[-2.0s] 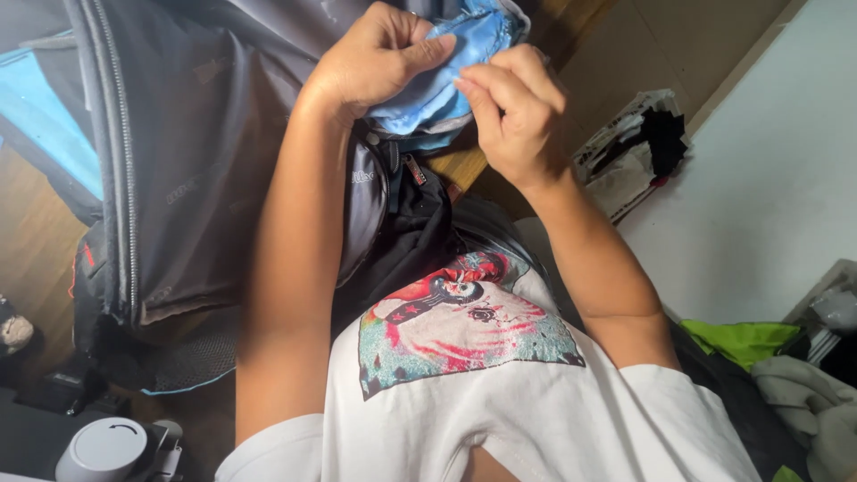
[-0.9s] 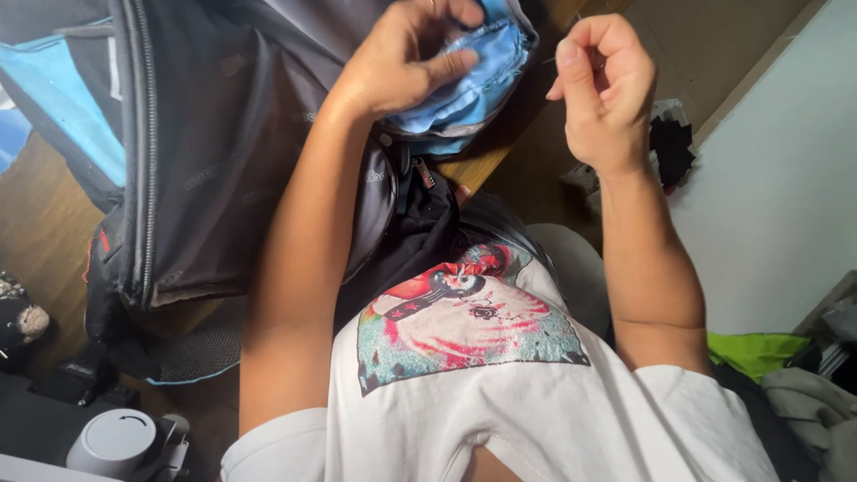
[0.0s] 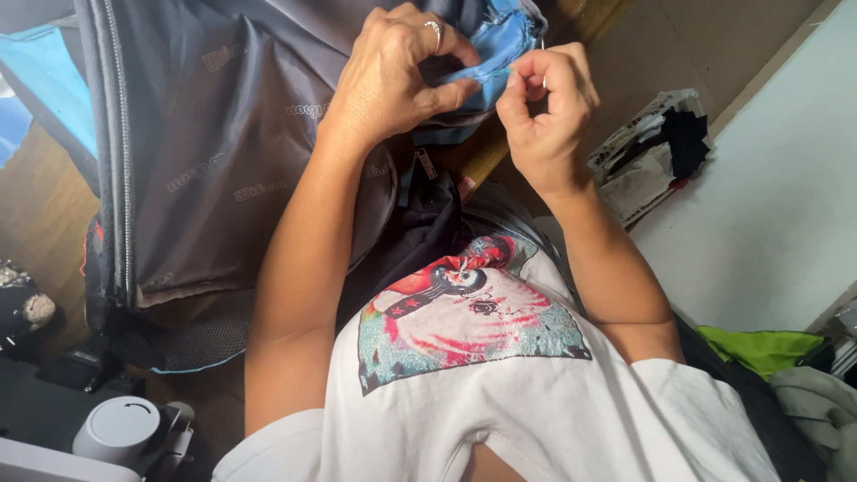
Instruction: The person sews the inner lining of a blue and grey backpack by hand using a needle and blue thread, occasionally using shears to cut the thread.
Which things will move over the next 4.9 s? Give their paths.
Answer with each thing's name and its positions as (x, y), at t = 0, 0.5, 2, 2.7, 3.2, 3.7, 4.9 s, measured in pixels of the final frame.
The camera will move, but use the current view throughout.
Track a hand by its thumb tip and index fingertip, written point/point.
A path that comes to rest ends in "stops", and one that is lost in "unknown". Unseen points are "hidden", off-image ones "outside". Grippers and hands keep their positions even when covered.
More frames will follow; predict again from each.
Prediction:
blue and grey backpack: (254, 114) (258, 112) (250, 117) (244, 97) (258, 96) (260, 123) (260, 123)
sewing needle: (503, 70) (494, 73) (484, 69) hidden hidden hidden hidden
left hand: (474, 90)/(470, 64) (486, 75)/(486, 68) (464, 86)/(462, 59) (469, 83)/(458, 73) outside outside outside
right hand: (519, 75)/(515, 77) (509, 76)/(507, 73) (494, 66)/(497, 63) (497, 74)/(495, 56) unknown

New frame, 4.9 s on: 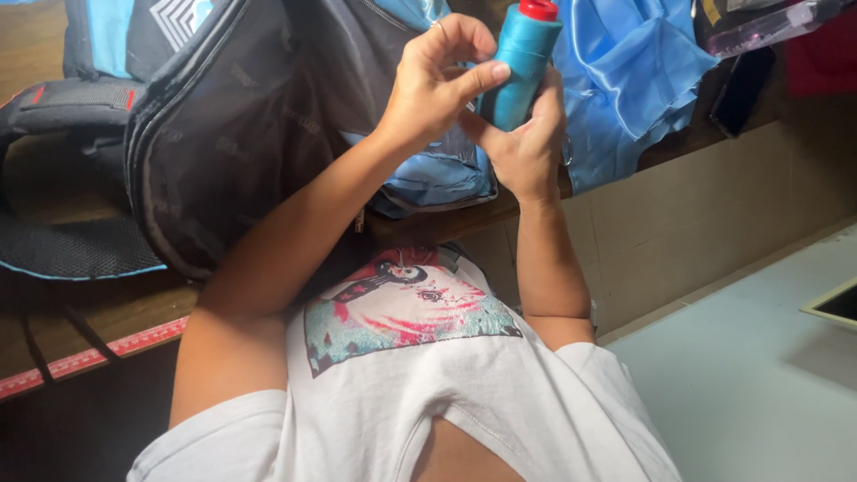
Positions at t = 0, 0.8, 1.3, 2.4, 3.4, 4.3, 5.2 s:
blue thread spool with red core: (518, 67) (533, 128) (532, 85) (389, 171) (58, 231) (67, 219) (67, 219)
sewing needle: hidden hidden hidden hidden (66, 165) (152, 294) (143, 281)
left hand: (508, 74)/(488, 57) (461, 106)/(452, 105) (499, 47)/(481, 51) unknown
right hand: (461, 109)/(517, 69) (493, 179)/(506, 101) (513, 110)/(537, 33) (381, 207)/(397, 153) (99, 245)/(46, 203) (163, 292)/(171, 290) (157, 276)/(155, 277)

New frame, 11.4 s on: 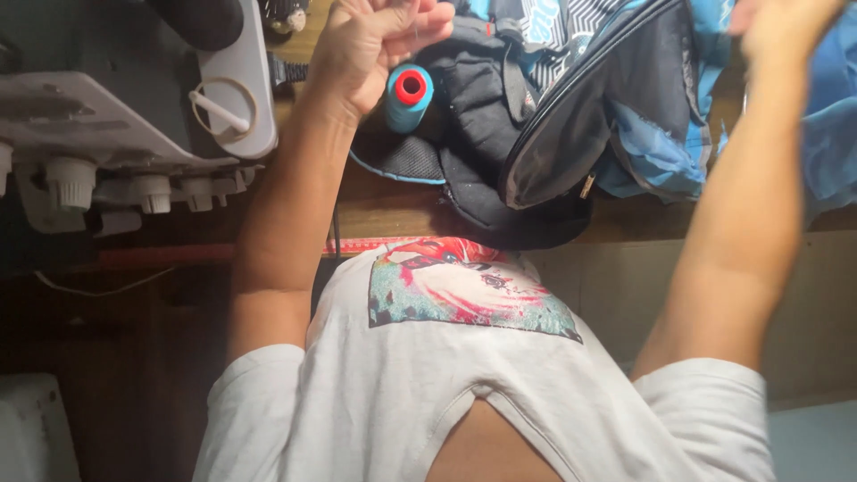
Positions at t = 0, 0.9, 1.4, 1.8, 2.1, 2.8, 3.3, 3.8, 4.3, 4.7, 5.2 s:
blue thread spool with red core: (407, 98) (407, 98) (407, 98) (407, 98) (407, 98) (407, 98) (407, 98) (407, 98) (535, 234) (784, 88) (803, 18)
metal shears: hidden (726, 171) (708, 214) (647, 209) (508, 108) (497, 112) (726, 153) (734, 142) (821, 147) stops
length of blue thread: hidden hidden hidden hidden hidden hidden (496, 16) (495, 29) (665, 82) (695, 106) (723, 67)
left hand: (422, 0)/(429, 2) (414, 0)/outside (400, 2)/outside outside outside outside (439, 43)/(444, 37) (438, 55)/(443, 49) (639, 176)/(652, 174) (719, 147)/(743, 143) (768, 85)/(779, 78)

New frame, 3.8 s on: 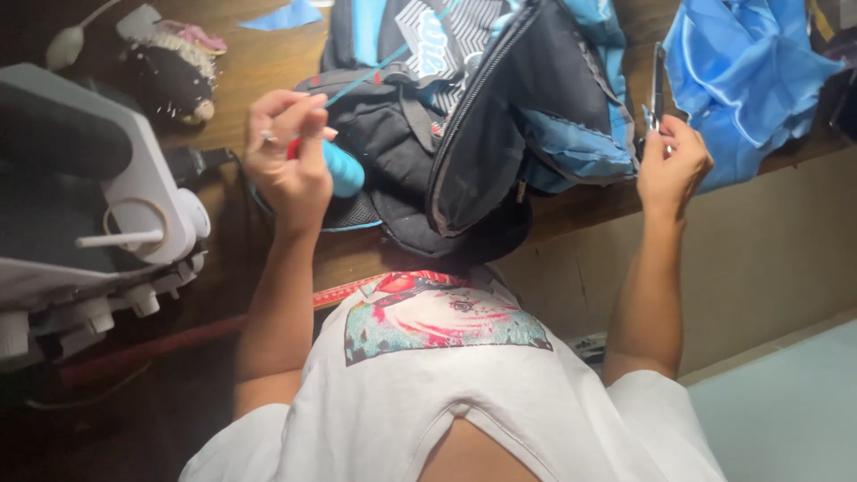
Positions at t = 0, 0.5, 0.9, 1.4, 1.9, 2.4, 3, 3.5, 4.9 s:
blue thread spool with red core: (329, 166) (476, 249) (701, 40) outside outside stops
sewing needle: hidden hidden hidden hidden hidden (626, 107) (603, 109) hidden hidden
length of blue thread: (368, 74) (507, 106) (566, 108) (577, 68) (578, 56) (564, 73) (513, 70) (533, 81) (466, 118)
left hand: (320, 112)/(325, 104) (513, 198)/(524, 193) (602, 140)/(624, 130) (624, 75)/(638, 63) (628, 70)/(644, 64) (634, 92)/(643, 86) (605, 123)/(612, 109) (543, 159)/(549, 150) (460, 149)/(482, 140)
right hand: (654, 136)/(663, 120) (486, 281)/(492, 221) (666, 61)/(720, 15) outside (710, 145)/(715, 175) (618, 119)/(634, 98) (609, 101)/(606, 87) (506, 175)/(540, 176) (489, 197)/(501, 135)

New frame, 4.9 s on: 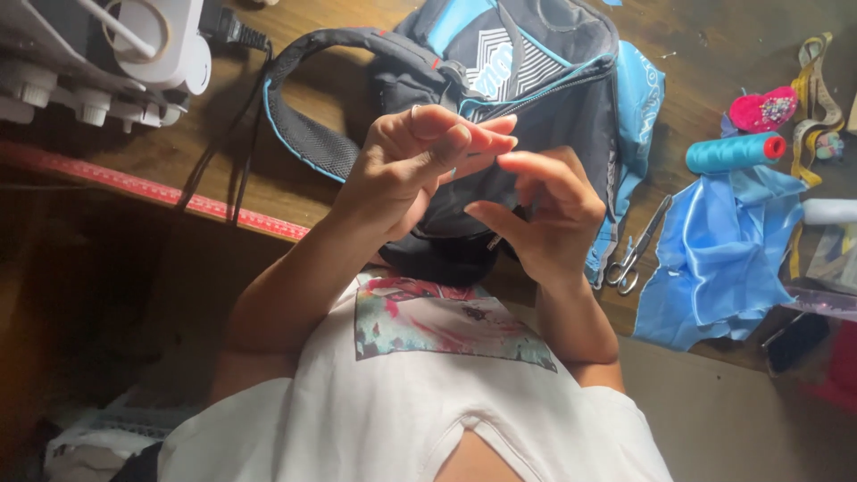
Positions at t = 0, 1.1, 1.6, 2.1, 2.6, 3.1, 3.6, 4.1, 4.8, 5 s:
length of blue thread: (489, 107) (456, 162) (480, 158) (534, 133) (578, 102) (633, 63) (532, 168) (544, 249) hidden hidden
left hand: (468, 129)/(490, 138) (443, 102)/(463, 120) (481, 82)/(492, 105) (600, 23)/(608, 59) (610, 53)/(613, 82) (605, 62)/(609, 77) (511, 191)/(515, 200) unknown
right hand: (467, 201)/(508, 153) (462, 204)/(459, 203) (470, 205)/(464, 173) (516, 171)/(524, 140) (628, 155)/(607, 160) (659, 31)/(653, 45) (507, 196)/(520, 207) (521, 233)/(542, 261) (532, 294)/(542, 288) (547, 295)/(545, 298)

